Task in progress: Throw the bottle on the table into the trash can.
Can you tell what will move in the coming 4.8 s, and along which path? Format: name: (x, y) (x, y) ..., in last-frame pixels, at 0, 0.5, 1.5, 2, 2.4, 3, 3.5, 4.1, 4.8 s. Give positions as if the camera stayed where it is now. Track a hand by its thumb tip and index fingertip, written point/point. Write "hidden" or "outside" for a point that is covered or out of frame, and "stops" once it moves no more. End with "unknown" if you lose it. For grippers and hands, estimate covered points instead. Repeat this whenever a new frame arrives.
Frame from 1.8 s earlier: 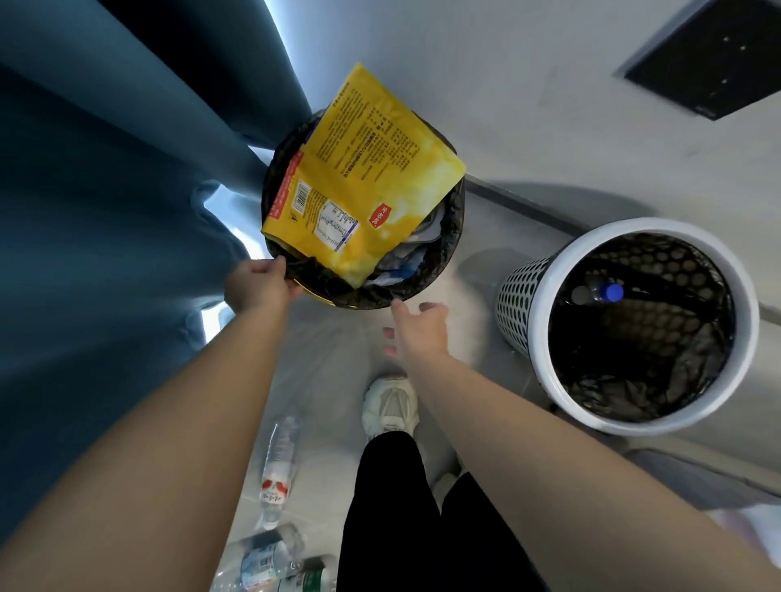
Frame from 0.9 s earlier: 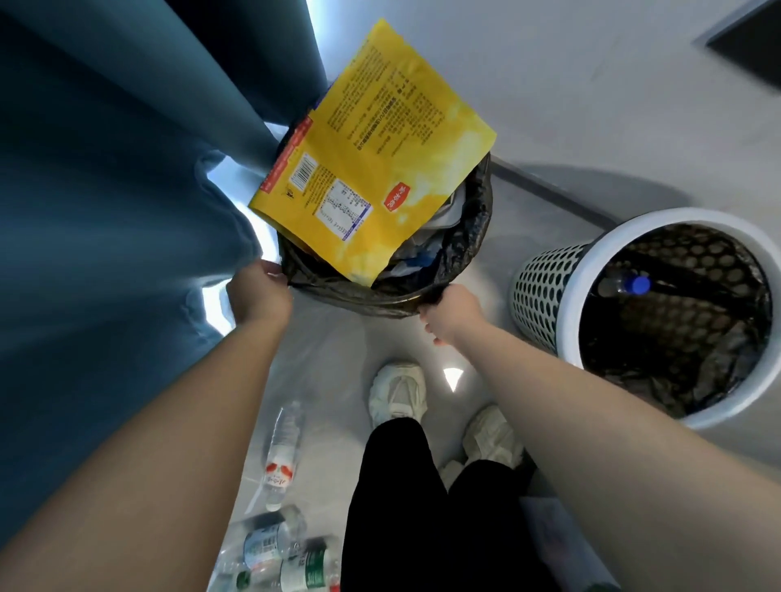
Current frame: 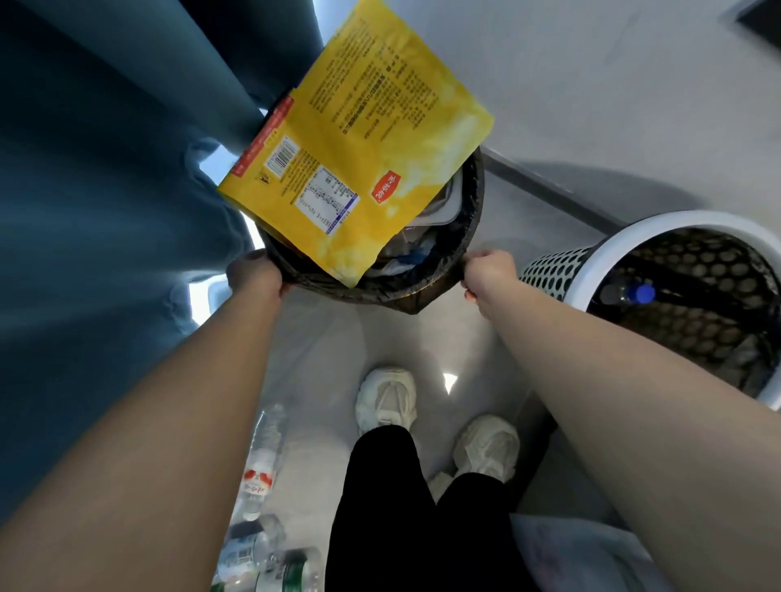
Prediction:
white perforated trash can: (669, 315) (669, 315) (660, 328) (568, 279) (550, 269) stops
left hand: (270, 258)/(276, 247) (366, 237)/(371, 187) (582, 336)/(555, 325) (497, 289)/(474, 282) (588, 559)/(460, 369) unknown
right hand: (464, 260)/(459, 263) (450, 226)/(452, 156) (644, 296)/(647, 232) (599, 277)/(598, 207) outside unknown

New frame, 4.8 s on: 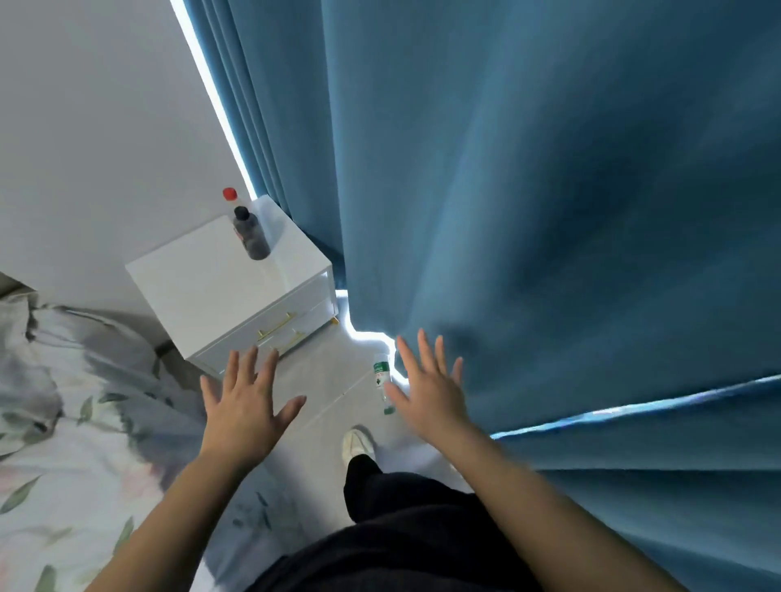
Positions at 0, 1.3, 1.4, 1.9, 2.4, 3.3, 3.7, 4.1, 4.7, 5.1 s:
small clear bottle with red cap: (237, 212) (237, 212) (237, 212) (240, 212) (275, 212) (466, 493) outside outside outside outside
dark bottle with black cap: (251, 234) (251, 234) (251, 234) (253, 235) (312, 252) outside outside outside outside outside
left hand: (302, 394)/(271, 350) (224, 204)/(236, 179) (226, 210)/(241, 187) (235, 209)/(245, 201) (266, 212)/(285, 199) (467, 501)/(507, 495) outside outside outside outside
right hand: (390, 380)/(401, 337) (235, 213)/(241, 194) (238, 221)/(244, 203) (243, 222)/(253, 215) (292, 238)/(316, 231) outside outside outside outside outside

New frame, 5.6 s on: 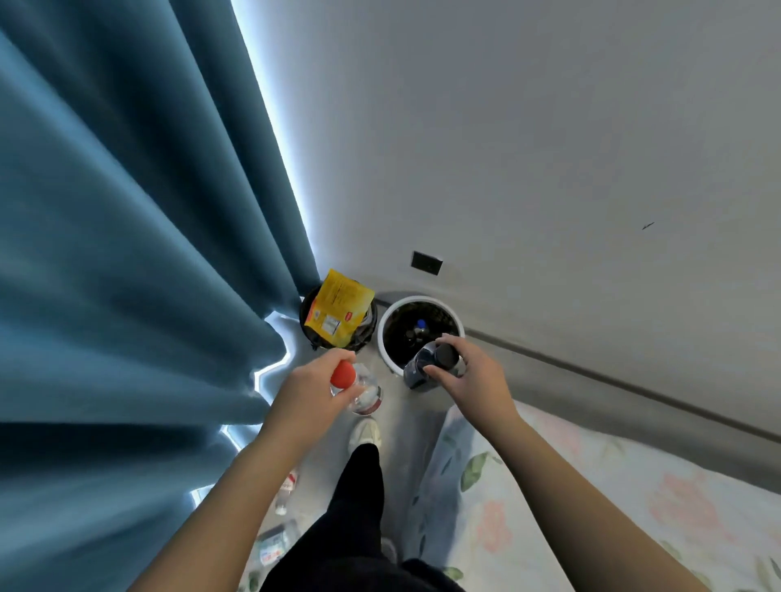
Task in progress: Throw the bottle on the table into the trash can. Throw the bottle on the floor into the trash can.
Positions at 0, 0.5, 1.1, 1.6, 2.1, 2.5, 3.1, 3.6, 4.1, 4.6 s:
small clear bottle with red cap: (356, 386) (408, 322) hidden hidden hidden (401, 351) stops
dark bottle with black cap: (428, 365) (441, 322) (428, 336) (429, 333) (430, 329) (430, 326) hidden hidden hidden hidden
left hand: (364, 388)/(357, 360) (407, 326)/(407, 319) (401, 345)/(403, 340) (401, 352)/(398, 336) (412, 360)/(403, 345) (412, 351)/(401, 332) (353, 400)/(331, 387) (327, 516)/(306, 518) outside (267, 591)/outside
right hand: (427, 370)/(432, 346) (439, 327)/(445, 313) (432, 339)/(431, 333) (434, 347)/(434, 334) (426, 357)/(432, 338) (426, 347)/(431, 327) (373, 380)/(369, 355) (313, 453)/(294, 428) (296, 546)/(262, 515) (293, 524)/(251, 514)

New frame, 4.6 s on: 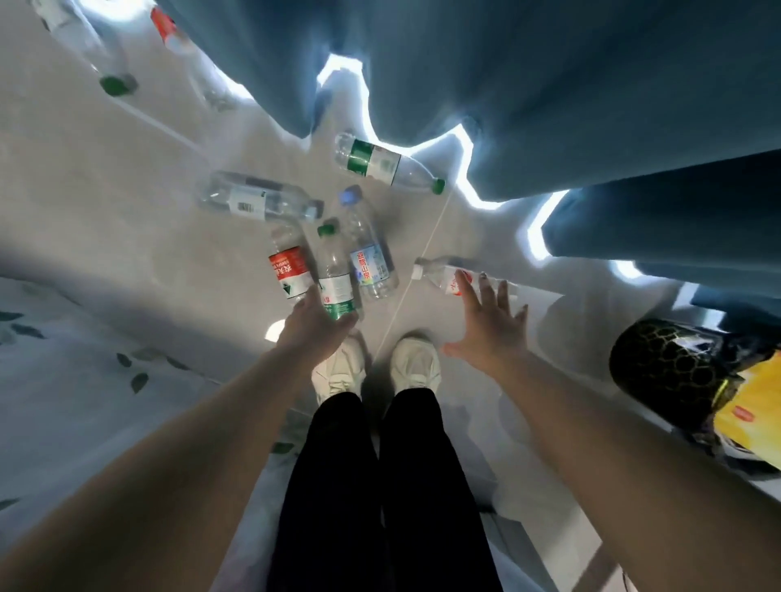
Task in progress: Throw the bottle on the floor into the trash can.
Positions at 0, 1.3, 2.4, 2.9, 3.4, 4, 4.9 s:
clear bottle with green cap and green label: (334, 275) (351, 267) (777, 577) outside (741, 496) outside (708, 584)
clear bottle with white cap and red-white label: (461, 281) (455, 257) outside outside (670, 530) (667, 528) (661, 527)
left hand: (354, 313)/(324, 290) (369, 298)/(334, 257) outside outside (722, 518)/outside outside (649, 545)/(655, 529)
right hand: (441, 344)/(463, 267) (454, 291)/(475, 241) outside outside (666, 539)/(690, 550) outside outside

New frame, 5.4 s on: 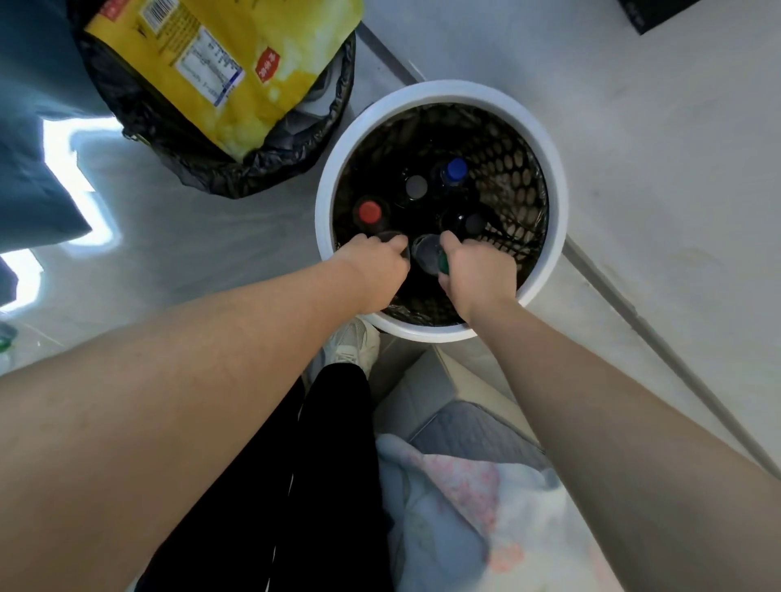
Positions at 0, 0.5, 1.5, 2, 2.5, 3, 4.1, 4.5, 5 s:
clear bottle with green cap and green label: (431, 255) (434, 271) stops
clear bottle with white cap and red-white label: (393, 244) (390, 265) stops
water bottle with red label and red cap: (121, 472) (121, 472) (121, 472) (121, 472) (121, 472) (121, 472) outside outside outside
water bottle with blue cap and blue label: (66, 422) (66, 422) (66, 422) (66, 422) (66, 422) (66, 422) outside outside (48, 465)
left hand: (385, 277)/(404, 253) (381, 297)/(398, 244) unknown
right hand: (445, 269)/(450, 242) (439, 292)/(455, 239) unknown

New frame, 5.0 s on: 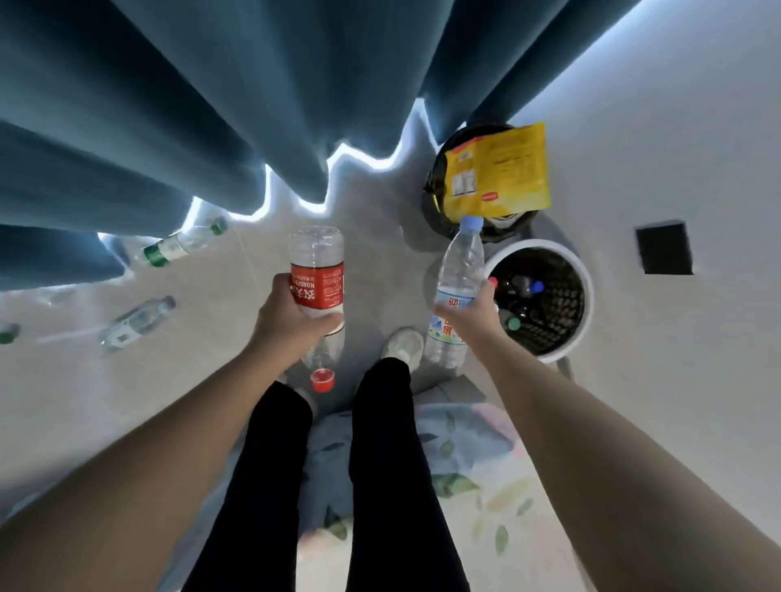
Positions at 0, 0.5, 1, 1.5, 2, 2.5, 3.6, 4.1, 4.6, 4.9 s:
water bottle with red label and red cap: (318, 299) (463, 274) (501, 262) (519, 262) (572, 269) (545, 277) (528, 281) stops
water bottle with blue cap and blue label: (455, 294) (538, 333) (524, 318) (517, 301) (519, 309) (519, 309) (519, 309) (519, 309) (519, 309) hidden
left hand: (343, 316)/(310, 282) (480, 297)/(460, 255) (500, 288)/(506, 250) (520, 287)/(525, 250) (571, 291)/(585, 261) (530, 270)/(544, 251) (454, 308)/(460, 267) (338, 357)/(308, 300) (78, 402)/(11, 362) (28, 419)/outside
right hand: (438, 307)/(465, 285) (533, 333)/(551, 329) (527, 298)/(519, 316) (534, 300)/(530, 308) (591, 280)/(605, 262) (546, 269)/(559, 271) (514, 311)/(553, 279) (377, 341)/(405, 283) (144, 368)/(136, 304) (103, 367)/(78, 307)

